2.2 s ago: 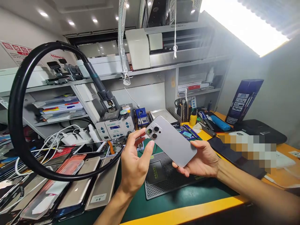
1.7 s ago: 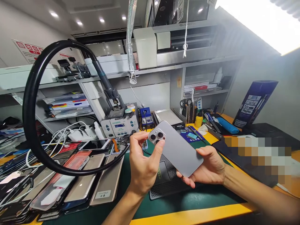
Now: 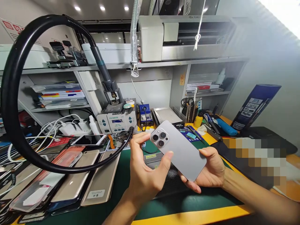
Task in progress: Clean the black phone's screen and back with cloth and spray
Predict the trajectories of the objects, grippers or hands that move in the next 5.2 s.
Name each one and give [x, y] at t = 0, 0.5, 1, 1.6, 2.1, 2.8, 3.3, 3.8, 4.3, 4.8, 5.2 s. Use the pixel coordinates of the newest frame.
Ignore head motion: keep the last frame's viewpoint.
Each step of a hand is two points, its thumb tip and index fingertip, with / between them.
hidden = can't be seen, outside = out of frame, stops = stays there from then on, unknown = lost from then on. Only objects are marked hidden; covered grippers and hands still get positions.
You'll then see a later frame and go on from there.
gray smartphone with black screen: [179, 151] [181, 162] [142, 157] [151, 169] [159, 171] stops
small white cleaning cloth: [202, 130] [202, 130] [202, 130] [201, 120] [164, 145] [168, 146] [167, 147] [169, 148] [168, 147] [166, 149] [170, 146]
left hand: [168, 152]/[151, 137] [186, 197]/[185, 155] [136, 162]/[148, 139] [137, 167]/[165, 153] [148, 178]/[170, 168] [153, 175]/[171, 168] unknown
right hand: [198, 151]/[172, 159] [213, 163]/[167, 176] [175, 172]/[165, 171] [196, 124]/[198, 127] [167, 146]/[167, 144] [167, 143]/[169, 148] [167, 144]/[172, 148] [168, 143]/[171, 149] [167, 144]/[170, 151] [167, 144]/[171, 151] [169, 143]/[173, 150]

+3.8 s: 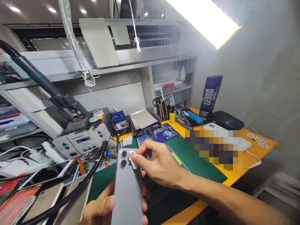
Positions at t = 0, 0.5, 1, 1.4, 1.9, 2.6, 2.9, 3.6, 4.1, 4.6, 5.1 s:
gray smartphone with black screen: [128, 189] [127, 192] [126, 193] [128, 190] [128, 194] [129, 193] [130, 193] [132, 194] [131, 195] [130, 194] [113, 194]
small white cleaning cloth: [134, 160] [133, 158] [131, 162] [134, 157] [129, 164] [129, 160] [130, 159] [133, 156] [131, 157] [132, 156] [142, 139]
left hand: [116, 200]/[139, 184] [114, 198]/[139, 180] [114, 198]/[140, 180] [117, 198]/[140, 182] [116, 200]/[142, 192] [119, 200]/[142, 189] [120, 200]/[142, 191] [120, 207]/[143, 190] [120, 204]/[143, 189] [119, 203]/[143, 194] [97, 187]/[138, 177]
right hand: [132, 155]/[137, 160] [131, 155]/[137, 161] [132, 156]/[138, 162] [133, 154]/[139, 160] [130, 160]/[137, 165] [132, 159]/[137, 166] [133, 159]/[137, 167] [134, 153]/[138, 161] [134, 154]/[138, 163] [133, 154]/[137, 161] [142, 135]/[142, 138]

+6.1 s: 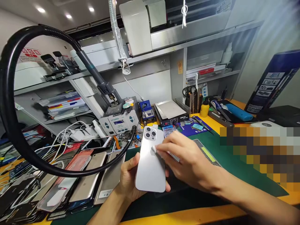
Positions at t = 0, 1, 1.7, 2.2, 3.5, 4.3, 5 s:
gray smartphone with black screen: [151, 160] [149, 150] [153, 150] [158, 150] [133, 149] [133, 146] [137, 143]
small white cleaning cloth: [154, 149] [149, 176] [150, 165] [155, 157] [162, 152] [160, 156] [168, 142]
left hand: [139, 154]/[162, 157] [145, 145]/[154, 147] [152, 149]/[159, 149] [164, 170]/[164, 147] [116, 154]/[136, 172] [113, 150]/[149, 140] [121, 150]/[150, 134]
right hand: [161, 155]/[155, 154] [164, 179]/[151, 179] [157, 169]/[150, 167] [161, 158]/[156, 156] [160, 148]/[154, 146] [159, 152]/[161, 160] [168, 142]/[164, 142]

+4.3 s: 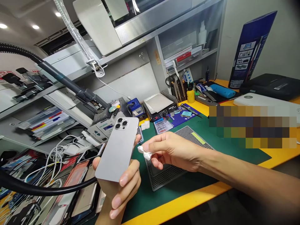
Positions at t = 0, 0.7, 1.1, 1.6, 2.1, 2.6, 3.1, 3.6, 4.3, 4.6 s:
gray smartphone with black screen: [118, 149] [121, 145] [122, 142] [119, 143] [131, 142] [136, 140] [143, 140] [144, 141] [144, 140] [146, 144]
small white cleaning cloth: [144, 153] [150, 137] [132, 155] [129, 157] [148, 151] [145, 151] [153, 153] [154, 155] [153, 154] [149, 151]
left hand: [98, 157]/[133, 139] [101, 156]/[135, 133] [120, 148]/[128, 138] [125, 149]/[132, 143] [143, 154]/[132, 134] [149, 154]/[138, 138] [139, 157]/[110, 145] [135, 157]/[107, 150] [142, 156]/[126, 140] [153, 166]/[150, 147]
right hand: [142, 149]/[146, 156] [148, 137]/[147, 137] [142, 162]/[130, 160] [139, 163]/[132, 161] [149, 152]/[146, 149] [144, 151]/[144, 148] [149, 149]/[156, 152] [151, 150]/[155, 152] [150, 151]/[153, 153] [147, 153]/[146, 148]

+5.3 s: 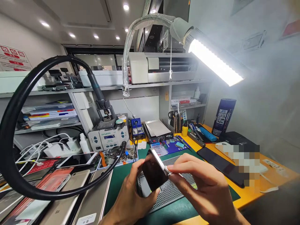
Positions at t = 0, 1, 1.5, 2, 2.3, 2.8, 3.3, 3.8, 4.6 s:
gray smartphone with black screen: [154, 169] [160, 178] [163, 180] [142, 165] [135, 164] [139, 166] [145, 166] [146, 165] [135, 155]
small white cleaning cloth: [167, 170] [167, 152] [164, 158] [159, 144] [149, 155] [141, 158] [140, 155] [143, 151] hidden
left hand: [155, 188]/[148, 160] [151, 189]/[150, 162] [150, 189]/[151, 164] [150, 192]/[153, 165] [124, 185]/[147, 165] [125, 184]/[146, 170] [136, 184]/[152, 174] [148, 184]/[156, 173] [138, 168]/[124, 157]
right hand: [174, 179]/[168, 171] [167, 153]/[167, 155] [159, 155]/[160, 158] [158, 141]/[157, 143] [150, 151]/[148, 152] [145, 164]/[139, 164] [146, 165]/[138, 165] [148, 154]/[142, 153] [144, 146]/[133, 150]

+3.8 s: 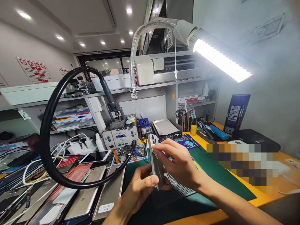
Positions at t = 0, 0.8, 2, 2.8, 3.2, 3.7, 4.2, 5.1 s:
gray smartphone with black screen: [156, 161] [145, 153] [154, 150] [153, 152] [156, 153] [163, 154] stops
left hand: [158, 178]/[166, 169] [149, 165]/[135, 154] [160, 173]/[146, 155] [141, 165]/[146, 160] [137, 160]/[144, 158] [57, 217]/[55, 222] [66, 207]/[59, 195] [60, 214]/[57, 211]
right hand: [157, 151]/[152, 150] [153, 144]/[143, 147] [162, 139]/[148, 145] [164, 143]/[149, 146] [164, 146]/[154, 147] [167, 144]/[158, 146] [167, 145]/[159, 146] [166, 148]/[160, 145]

